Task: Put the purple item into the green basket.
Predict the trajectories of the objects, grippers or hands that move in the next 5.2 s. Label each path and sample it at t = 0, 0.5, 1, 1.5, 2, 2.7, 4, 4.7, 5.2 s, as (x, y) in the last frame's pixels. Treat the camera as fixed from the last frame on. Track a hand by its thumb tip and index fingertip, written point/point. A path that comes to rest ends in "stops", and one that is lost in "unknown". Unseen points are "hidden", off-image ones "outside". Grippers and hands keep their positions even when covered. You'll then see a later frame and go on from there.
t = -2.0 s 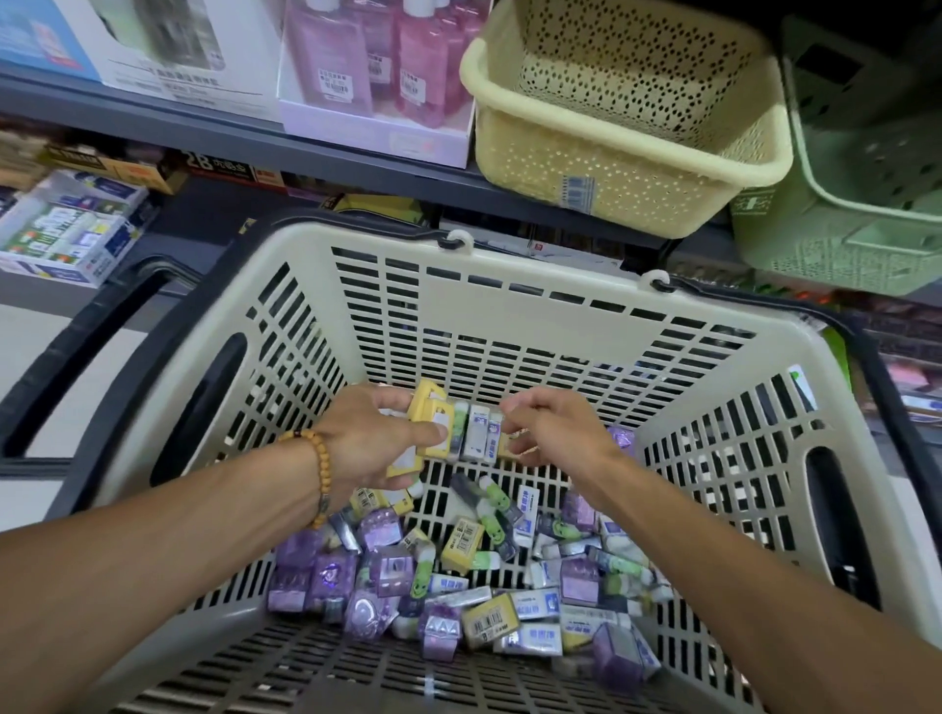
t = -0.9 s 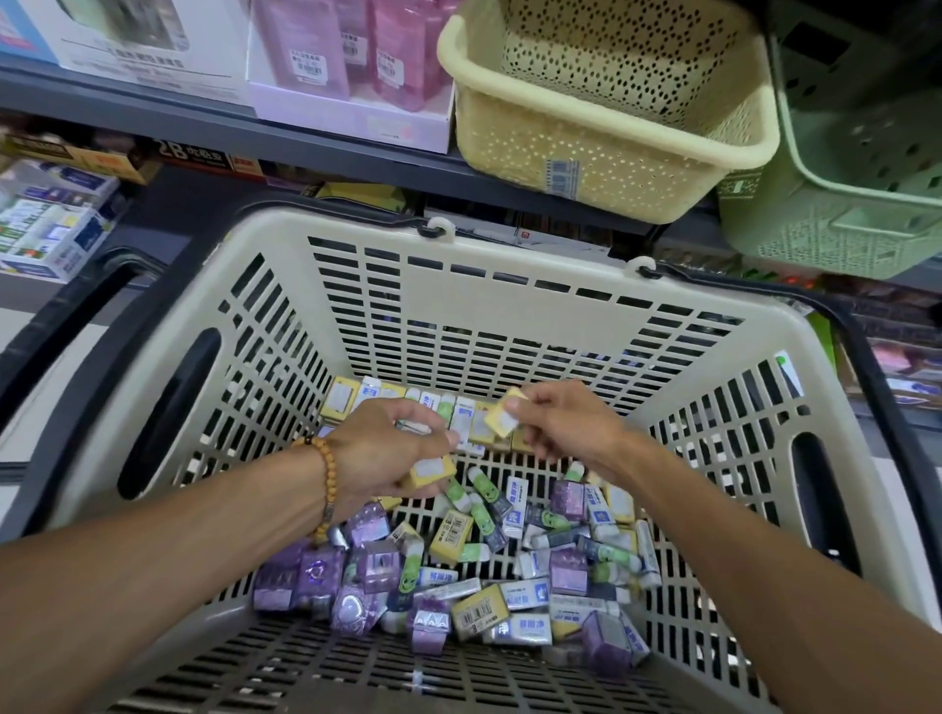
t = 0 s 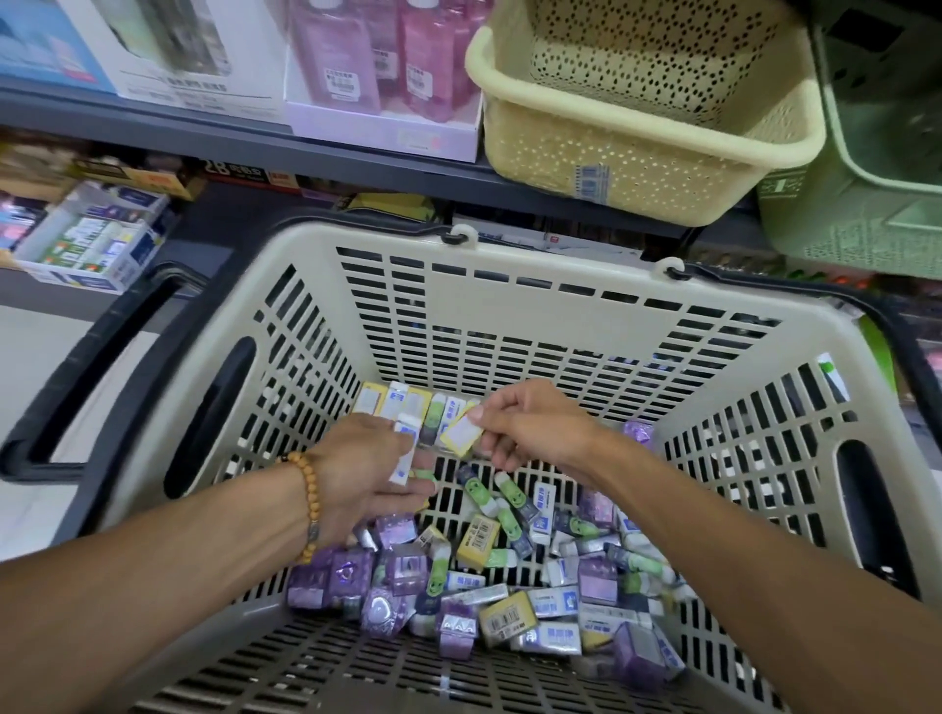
yellow eraser: (461, 428) (480, 430) (500, 432) (522, 434) (522, 434) (522, 434) hidden hidden hidden
white and blue eraser: (403, 449) (366, 425) (513, 449) (566, 426) (568, 429) (565, 428) (490, 413) (424, 401) (366, 390)
white and blue eraser: hidden hidden hidden hidden hidden hidden (487, 483) (383, 401) (420, 403)
yellow eraser with barcode: (506, 618) (506, 618) (506, 618) hidden hidden hidden (442, 544) (351, 469) (355, 440)
white and blue eraser: hidden hidden hidden hidden hidden hidden (462, 478) (358, 403) (343, 386)
left hand: (412, 442)/(418, 438) (361, 454)/(369, 450) (495, 538)/(489, 467) (524, 629)/(554, 539) (535, 636)/(543, 556) (540, 641)/(532, 565) (473, 514)/(452, 501) (393, 425)/(369, 425) (378, 401)/(344, 410)
right hand: (469, 417)/(469, 430) (392, 387)/(382, 394) (505, 409)/(510, 425) (544, 381)/(548, 392) (546, 385)/(550, 398) (540, 389)/(545, 398) (493, 390)/(496, 408) (366, 393)/(369, 420) (420, 388)/(421, 397)

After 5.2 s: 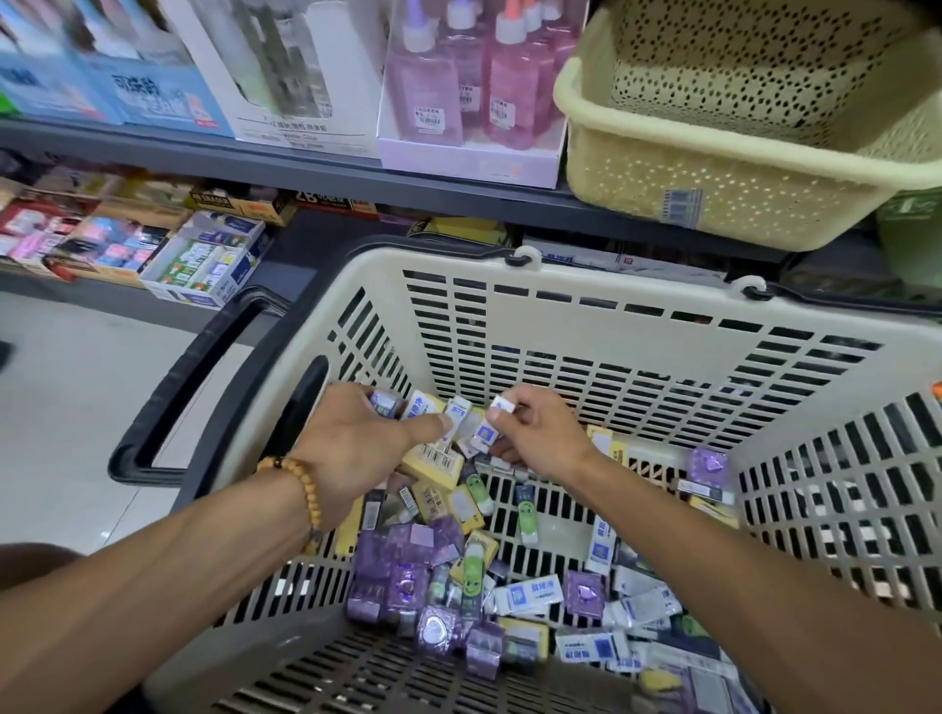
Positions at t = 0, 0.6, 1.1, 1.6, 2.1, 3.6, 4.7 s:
yellow eraser with barcode: (433, 464) (428, 444) (431, 429) (512, 427) stops
yellow eraser: hidden hidden hidden (413, 458) (442, 456) (557, 443) (557, 443)
white and blue eraser: (419, 408) (407, 389) (414, 378) (405, 381) (423, 370) (586, 446) (583, 446)
green and gray eraser: hidden hidden hidden hidden hidden (491, 424) (603, 451)
green and gray eraser: hidden hidden hidden hidden hidden (471, 420) (517, 462)
left hand: (453, 424)/(419, 430) (440, 391)/(410, 402) (443, 381)/(430, 395) (420, 356)/(424, 372) (441, 346)/(449, 363) (517, 451)/(480, 397) (524, 448)/(517, 432)
right hand: (490, 411)/(490, 421) (505, 429)/(507, 426) (430, 434)/(433, 450) (529, 437)/(523, 435) (447, 432)/(428, 462) (596, 418)/(591, 442) (626, 451)/(614, 451)

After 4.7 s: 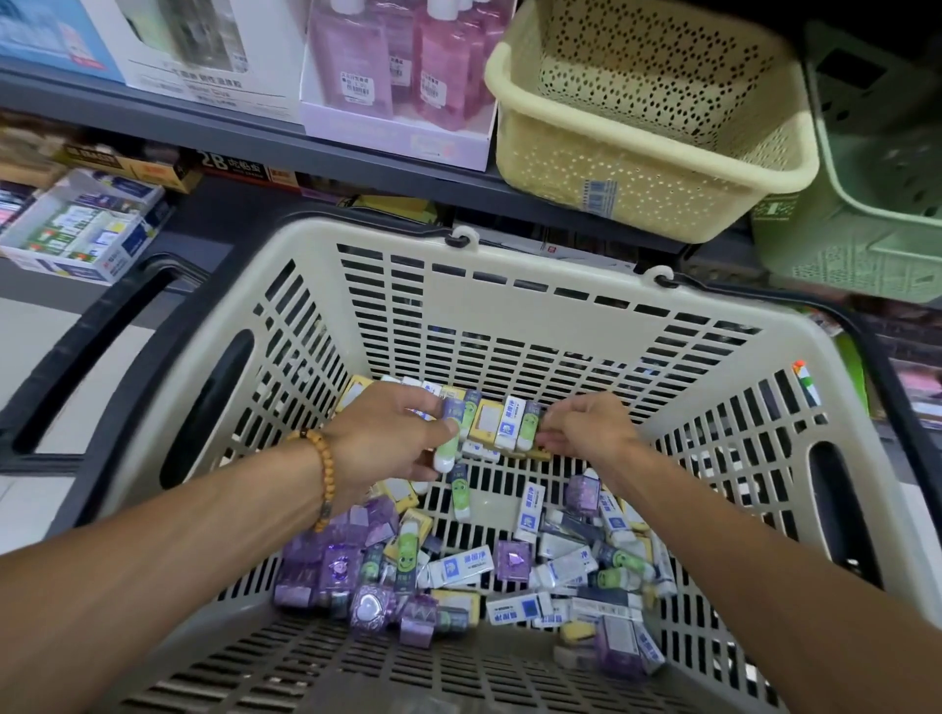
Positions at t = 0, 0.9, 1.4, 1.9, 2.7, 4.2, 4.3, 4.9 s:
green and gray eraser: (528, 427) (554, 435) (554, 435) (554, 435) (554, 435) hidden hidden hidden
green and gray eraser: (449, 436) (616, 411) (612, 403) (611, 406) (606, 402) hidden (383, 395) (383, 395)
white and blue eraser: hidden hidden hidden hidden (544, 483) (383, 415) (417, 400) (408, 397)
left hand: (456, 422)/(449, 408) (628, 658)/(672, 590) (525, 599)/(628, 581) (551, 612)/(620, 573) (552, 547)/(564, 507) (382, 400)/(389, 396) (373, 395)/(378, 392) (375, 409)/(375, 398)
right hand: (549, 425)/(538, 425) (619, 380)/(622, 394) (614, 369)/(617, 383) (609, 372)/(611, 383) (604, 370)/(608, 381) (375, 427)/(377, 382) (414, 413)/(424, 377) (393, 368)/(386, 401)

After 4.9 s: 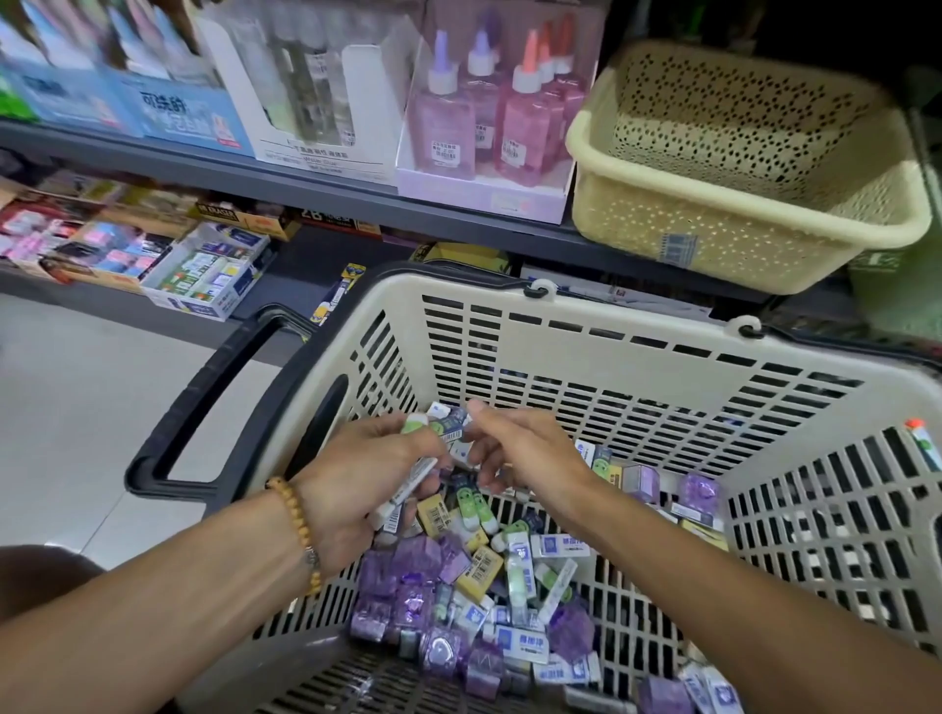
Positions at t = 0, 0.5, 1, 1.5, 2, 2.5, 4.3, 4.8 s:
green and gray eraser: (449, 427) (502, 440) (494, 441) (486, 442) stops
green and gray eraser: hidden hidden (456, 436) (504, 442) stops
green and gray eraser: hidden hidden hidden (451, 467) (459, 464) (594, 488) (602, 464) (597, 460)
left hand: (450, 450)/(449, 439) (438, 438)/(445, 436) (476, 473)/(456, 421) (470, 458)/(462, 431) (463, 430)/(456, 419) (517, 614)/(561, 535) (482, 663)/(548, 616) (480, 656)/(539, 622)
right hand: (466, 410)/(458, 441) (512, 450)/(506, 450) (457, 436)/(458, 453) (523, 436)/(516, 440) (488, 440)/(481, 462) (605, 480)/(607, 504) (607, 448)/(608, 469) (606, 444)/(607, 464)

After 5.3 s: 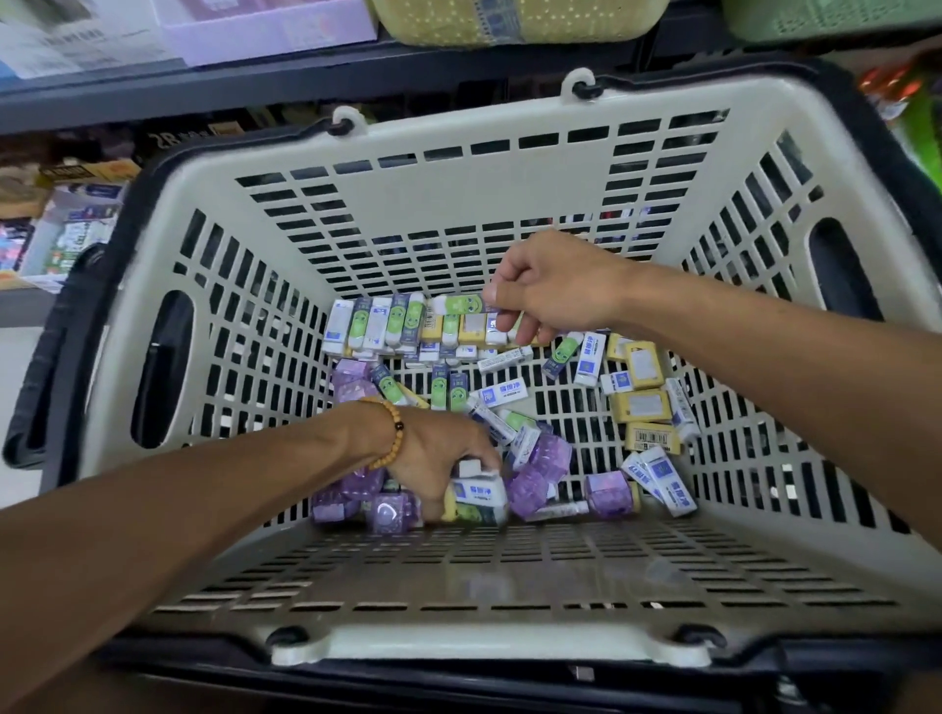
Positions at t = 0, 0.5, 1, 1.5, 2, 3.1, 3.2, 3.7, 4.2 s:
green and gray eraser: (464, 303) (480, 315) (420, 316) stops
green and gray eraser: hidden (420, 378) (368, 335) (450, 289) (451, 304) (443, 307) stops
yellow eraser with barcode: hidden hidden (353, 399) (353, 356) (359, 332) (487, 293) (511, 316) (504, 313) (496, 310)
white and blue eraser: hidden (393, 360) (338, 331) (322, 293) (315, 281) (371, 283) (379, 292) (405, 299) (531, 304)
white and blue eraser: hidden hidden hidden hidden hidden (349, 290) (353, 293) (376, 294) (397, 295)
left hand: (457, 509)/(498, 467) (408, 447)/(419, 384) (369, 402)/(360, 338) (370, 342)/(367, 317) (373, 311)/(363, 306) (387, 295)/(385, 302) (395, 301)/(388, 306) (421, 310)/(412, 306) (409, 313)/(412, 308)
right hand: (480, 287)/(495, 310) (487, 292)/(493, 310) (403, 263)/(407, 296) (443, 273)/(438, 274) (454, 287)/(449, 289) (496, 275)/(493, 298) (517, 293)/(527, 320) (417, 284)/(427, 309) (535, 293)/(536, 319)

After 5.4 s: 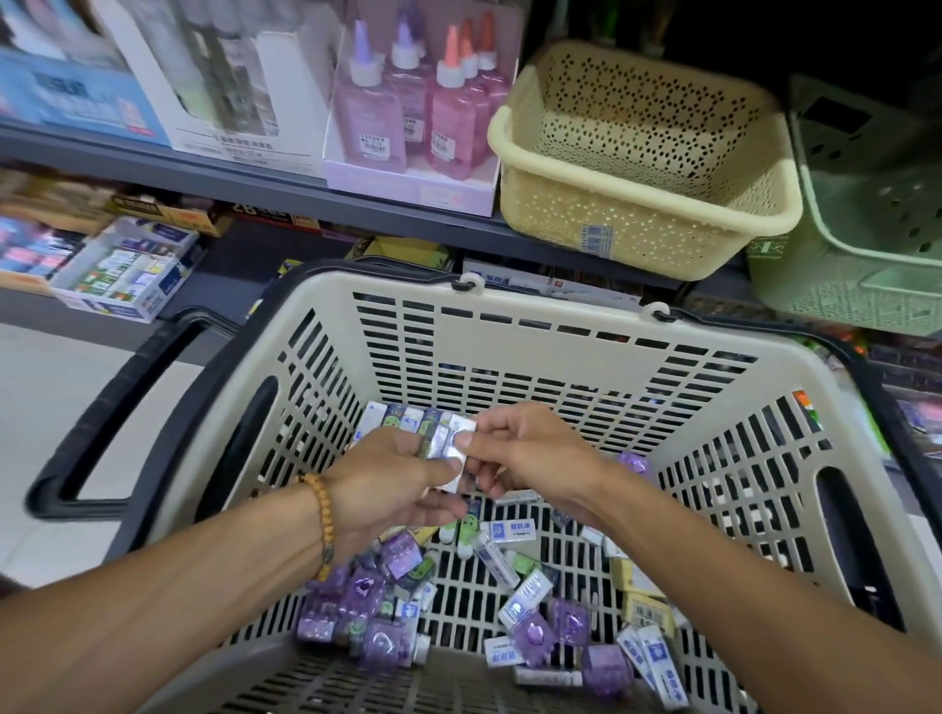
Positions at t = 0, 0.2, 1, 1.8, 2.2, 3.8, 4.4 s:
white and blue eraser: (458, 443) (423, 428) hidden hidden hidden hidden hidden
green and gray eraser: hidden (368, 483) (432, 466) (509, 471) stops
left hand: (460, 472)/(462, 474) (393, 486)/(394, 486) (404, 534)/(407, 499) (386, 614)/(424, 547) (383, 595)/(433, 601) unknown
right hand: (453, 440)/(459, 458) (429, 416)/(431, 437) (433, 444)/(434, 457) (499, 447)/(509, 463) (495, 441)/(506, 452) (495, 449)/(509, 454) (493, 452)/(507, 454)

